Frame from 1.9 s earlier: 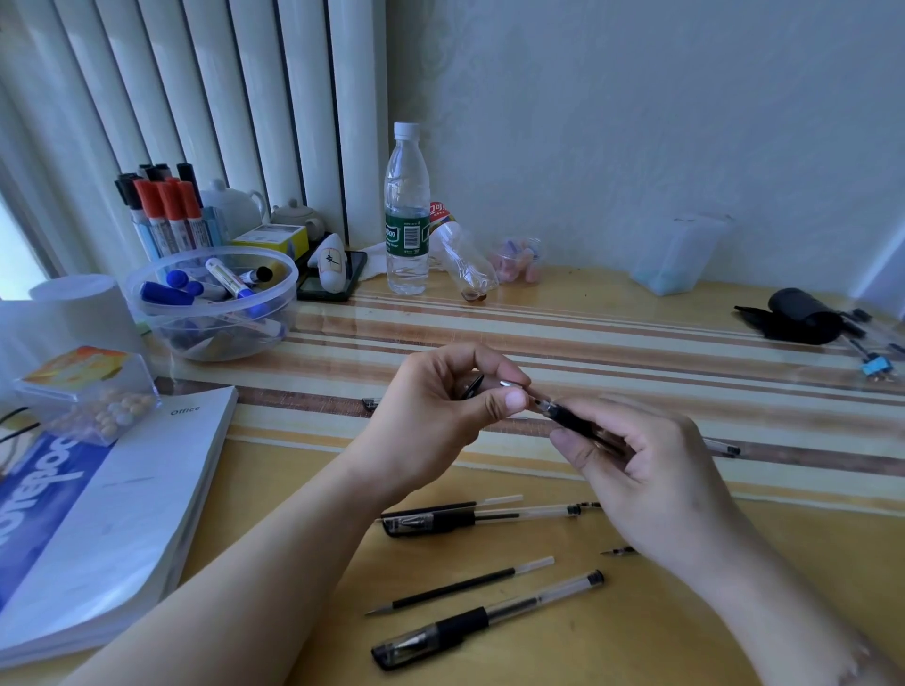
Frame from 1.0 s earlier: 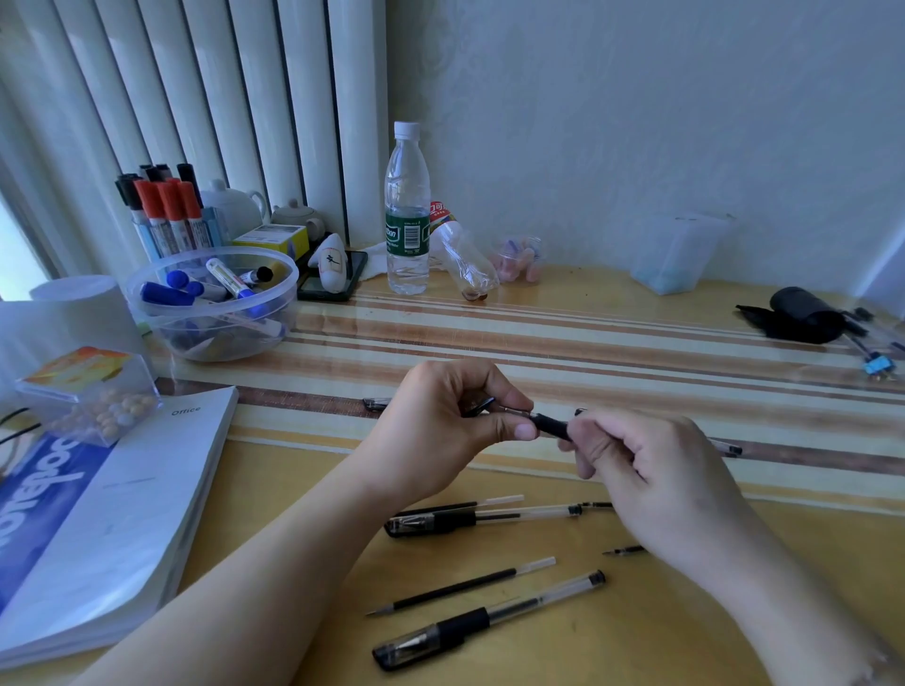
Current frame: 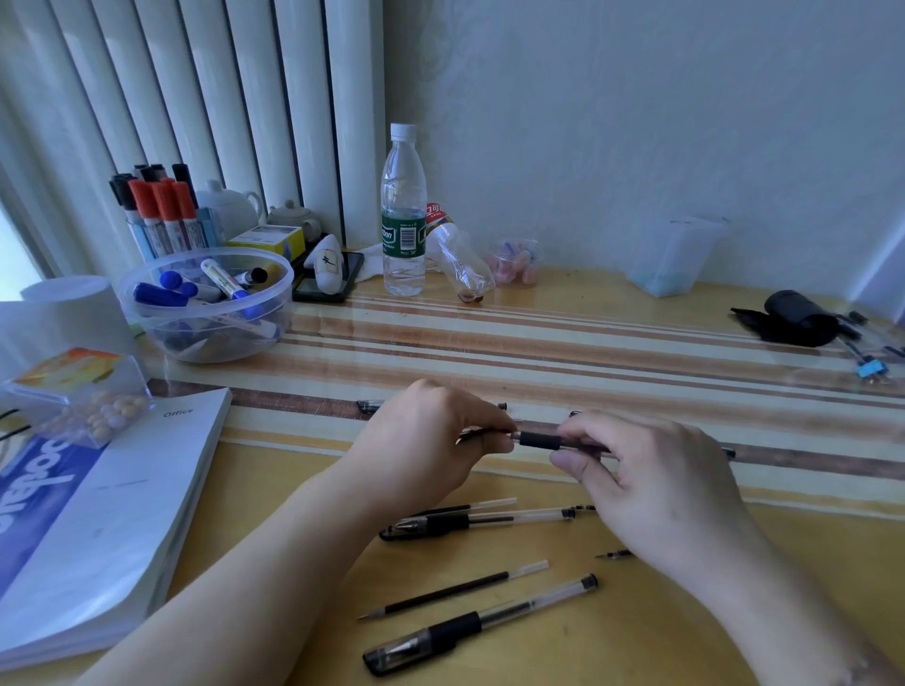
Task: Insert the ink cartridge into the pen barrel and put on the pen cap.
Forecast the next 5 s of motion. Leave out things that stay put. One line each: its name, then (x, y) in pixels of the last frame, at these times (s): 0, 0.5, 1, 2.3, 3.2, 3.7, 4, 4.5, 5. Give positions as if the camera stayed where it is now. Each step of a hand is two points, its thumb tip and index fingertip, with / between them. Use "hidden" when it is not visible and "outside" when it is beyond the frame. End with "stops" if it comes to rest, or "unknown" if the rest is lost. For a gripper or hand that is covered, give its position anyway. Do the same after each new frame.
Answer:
clear gel pen with black grip: (573, 446) (579, 419) (578, 419) (642, 485) (597, 481) stops
clear gel pen with black grip: (728, 454) (728, 454) (728, 454) (728, 454) (656, 406) (580, 437) (552, 445) (561, 438) (570, 448)
clear and black pen cap: (470, 434) (454, 403) (474, 410) (595, 482) stops
clear and black pen cap: hidden hidden hidden (590, 419) (610, 388) (535, 435) (516, 436) (483, 438) (481, 423)
left hand: (514, 434)/(519, 425) (485, 398)/(492, 389) (513, 417)/(505, 410) (464, 374)/(484, 358) (482, 396)/(492, 379) (554, 449)/(561, 415) (537, 446)/(536, 451) (529, 428)/(521, 426) (529, 449)/(512, 438)
right hand: (551, 461)/(555, 454) (578, 431)/(567, 425) (576, 432)/(570, 412) (636, 497)/(636, 480) (662, 409)/(655, 409) (569, 444)/(550, 428) (549, 448)/(532, 457) (567, 433)/(546, 445) (567, 441)/(548, 453)

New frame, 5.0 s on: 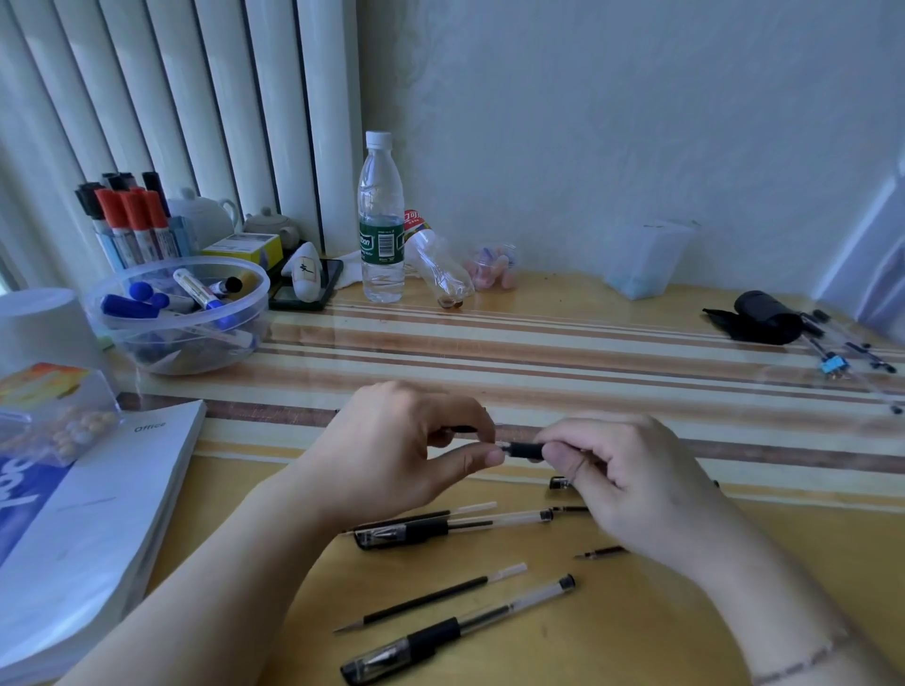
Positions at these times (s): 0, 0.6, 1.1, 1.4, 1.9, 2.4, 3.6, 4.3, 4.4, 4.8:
clear gel pen with black grip: (534, 451) (519, 431) (550, 408) (645, 388) (650, 394) (665, 411) (661, 470) (657, 479) (645, 438) (573, 434)
clear and black pen cap: (458, 429) (414, 408) (378, 363) (376, 356) (393, 366) (390, 368) (397, 374) (409, 382) (429, 386) (473, 409)
thin black ink cartridge: hidden hidden (459, 378) (480, 364) (583, 375) (612, 426) (674, 454) stops
thin black ink cartridge: (605, 552) (605, 552) (605, 552) (605, 552) (605, 552) (605, 552) (605, 552) (644, 537) (623, 461) (518, 431)
left hand: (504, 453)/(488, 442) (464, 397)/(449, 439) (419, 355)/(430, 376) (414, 340)/(427, 361) (435, 353)/(448, 371) (443, 364)/(433, 382) (443, 367)/(438, 387) (443, 369)/(443, 402) (451, 384)/(462, 408) (510, 412)/(520, 423)
right hand: (542, 443)/(524, 456) (537, 429)/(513, 430) (553, 421)/(561, 405) (591, 379)/(593, 371) (628, 395)/(613, 397) (653, 424)/(660, 442) (628, 515)/(636, 506) (638, 539)/(639, 528) (620, 461)/(620, 461) (513, 440)/(507, 448)

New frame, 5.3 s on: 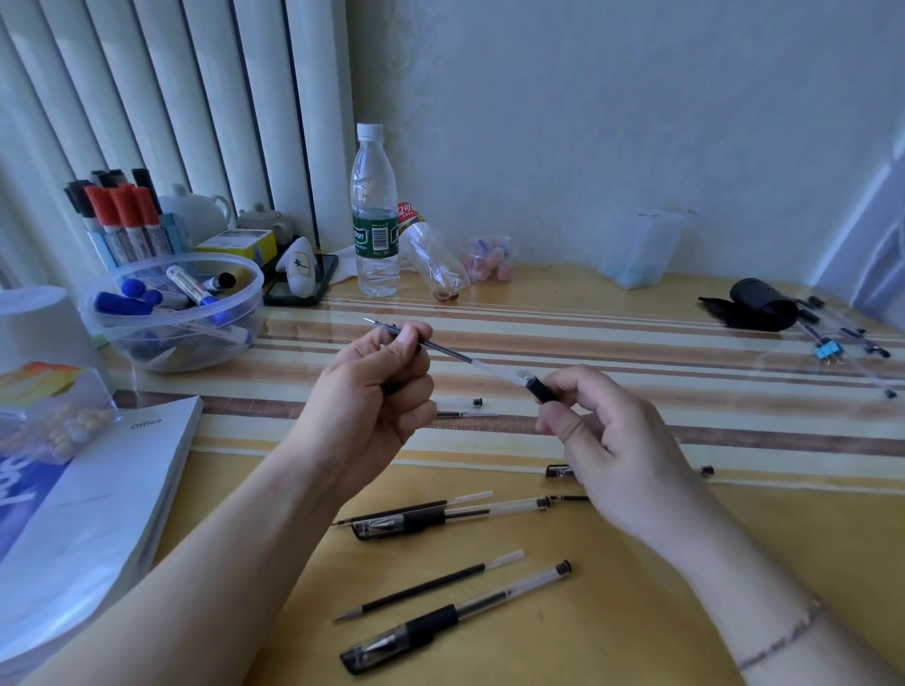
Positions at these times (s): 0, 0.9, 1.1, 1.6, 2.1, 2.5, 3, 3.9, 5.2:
clear gel pen with black grip: (549, 397) (546, 407) (532, 420) (532, 413) (536, 424) (526, 427) (530, 431) (548, 431) (557, 408)
clear and black pen cap: (389, 385) (414, 370) (420, 367) (429, 358) (446, 377) (449, 396) (448, 397) (465, 411) (515, 407)
thin black ink cartridge: (450, 352) (448, 358) (476, 379) (477, 366) hidden hidden hidden hidden hidden
left hand: (417, 334)/(426, 341) (411, 336)/(421, 346) (457, 361)/(460, 369) (471, 361)/(468, 364) (489, 386)/(485, 390) (488, 404)/(489, 403) (485, 407)/(482, 412) (470, 416)/(479, 432) (500, 394)/(505, 361)
right hand: (544, 405)/(533, 409) (541, 411)/(532, 417) (525, 423)/(516, 425) (520, 423)/(512, 407) (512, 431)/(520, 417) (529, 418)/(519, 439) (535, 412)/(532, 454) (528, 442)/(518, 427) (558, 412)/(540, 401)

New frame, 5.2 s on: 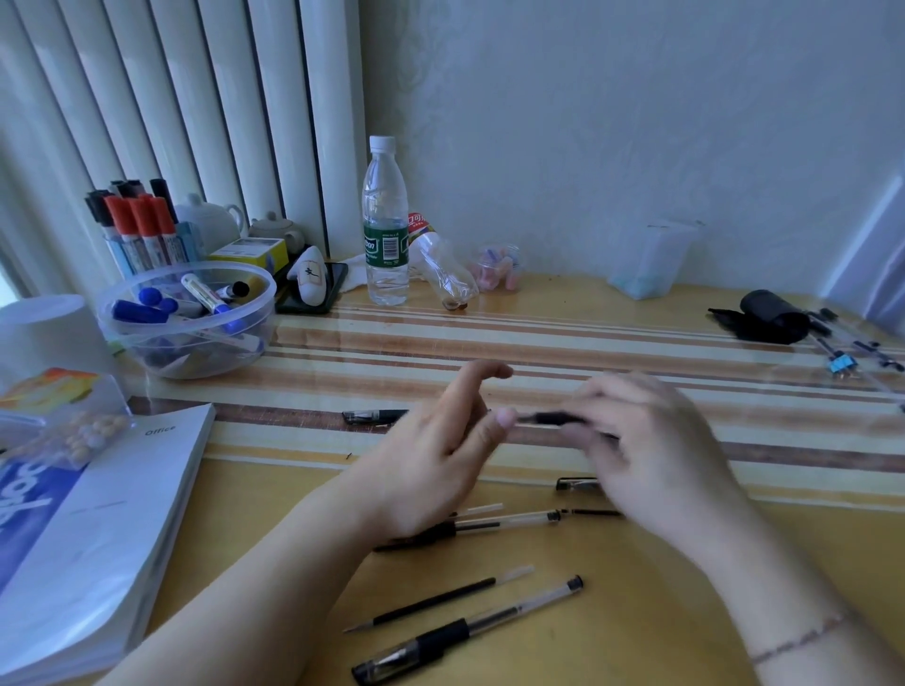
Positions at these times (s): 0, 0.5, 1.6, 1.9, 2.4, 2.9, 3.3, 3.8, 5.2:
clear gel pen with black grip: (568, 420) (648, 425) (693, 443) stops
clear gel pen with black grip: (396, 416) (406, 415) (523, 451) (532, 436) (540, 436) (590, 404) (605, 422) (582, 403) (575, 385)
clear and black pen cap: (526, 419) (597, 410) (590, 409) (590, 409) hidden hidden hidden hidden hidden
clear and black pen cap: (362, 417) (365, 413) (475, 446) (452, 434) (446, 423) (398, 374) (420, 389) (384, 411) (399, 390)
thin black ink cartridge: hidden hidden hidden hidden hidden (495, 390) (528, 406) (533, 400) (482, 449)
thin black ink cartridge: (451, 426) (451, 426) (451, 426) (451, 426) (451, 426) (451, 426) (451, 426) (432, 426) (476, 384)
left hand: (512, 406)/(516, 373) (386, 411)/(391, 406) (523, 457)/(511, 441) (504, 420)/(467, 454) (500, 396)/(458, 464) (452, 357)/(441, 413) (482, 384)/(467, 417) (401, 407)/(398, 411) (430, 387)/(431, 400)
right hand: (569, 424)/(550, 412) (655, 421)/(638, 404) (537, 442)/(544, 484) (534, 437)/(527, 446) (520, 446)/(548, 439) (599, 417)/(617, 421) (563, 421)/(554, 418) (558, 400)/(562, 400) (582, 387)/(567, 379)

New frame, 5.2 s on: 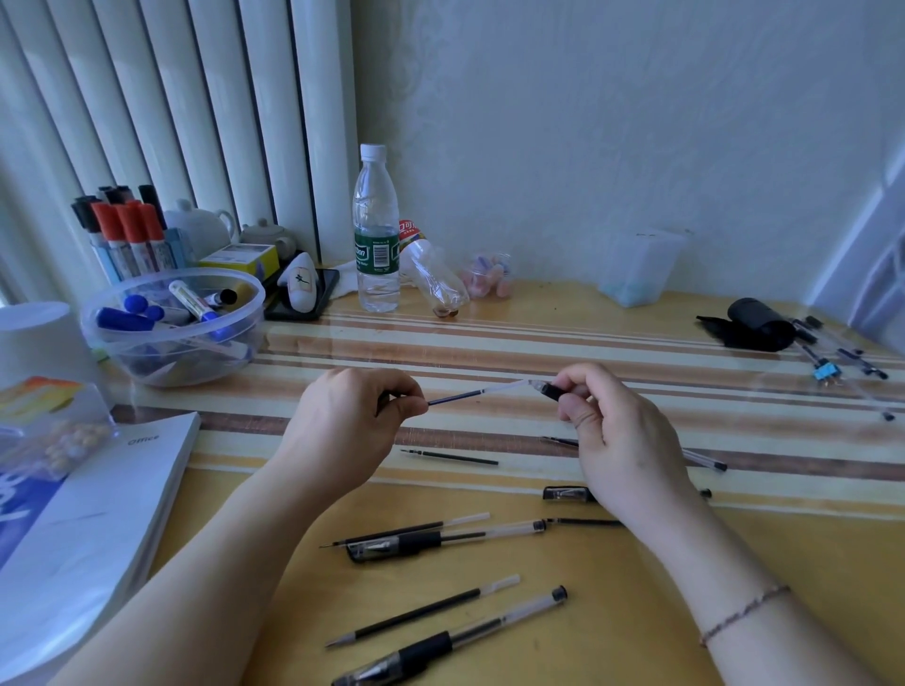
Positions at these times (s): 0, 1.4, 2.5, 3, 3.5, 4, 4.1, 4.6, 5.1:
clear gel pen with black grip: (560, 395) (537, 396) (524, 426) (515, 437) (522, 446) (508, 449) (521, 439) (532, 432) (514, 436)
clear and black pen cap: (385, 400) (387, 401) (417, 415) (419, 415) (419, 420) (425, 419) (431, 408) (441, 431) (467, 432)
thin black ink cartridge: (461, 395) (499, 361) hidden hidden hidden hidden hidden hidden hidden
left hand: (418, 396)/(418, 409) (460, 380)/(454, 362) (487, 434)/(463, 426) (491, 440)/(466, 430) (491, 450)/(467, 438) (492, 444)/(476, 413) (447, 419)/(462, 398) (455, 435)/(479, 394) (472, 432)/(505, 369)
right hand: (568, 397)/(554, 388) (528, 401)/(518, 386) (520, 437)/(500, 407) (520, 426)/(518, 460) (510, 450)/(522, 463) (510, 452)/(520, 483) (518, 446)/(511, 447) (527, 440)/(516, 418) (520, 436)/(505, 418)

